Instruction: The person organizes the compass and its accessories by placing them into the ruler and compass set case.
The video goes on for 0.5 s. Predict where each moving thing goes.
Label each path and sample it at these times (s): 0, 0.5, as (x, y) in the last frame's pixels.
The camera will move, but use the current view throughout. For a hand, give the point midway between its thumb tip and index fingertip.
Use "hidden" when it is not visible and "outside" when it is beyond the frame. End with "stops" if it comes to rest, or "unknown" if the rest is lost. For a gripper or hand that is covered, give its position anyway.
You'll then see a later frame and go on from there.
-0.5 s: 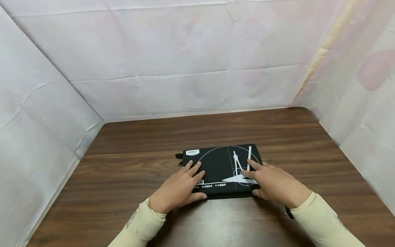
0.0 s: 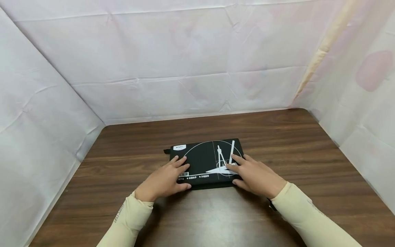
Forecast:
black compass set case: (207, 164) (192, 149)
left hand: (189, 177) (175, 161)
right hand: (230, 174) (215, 160)

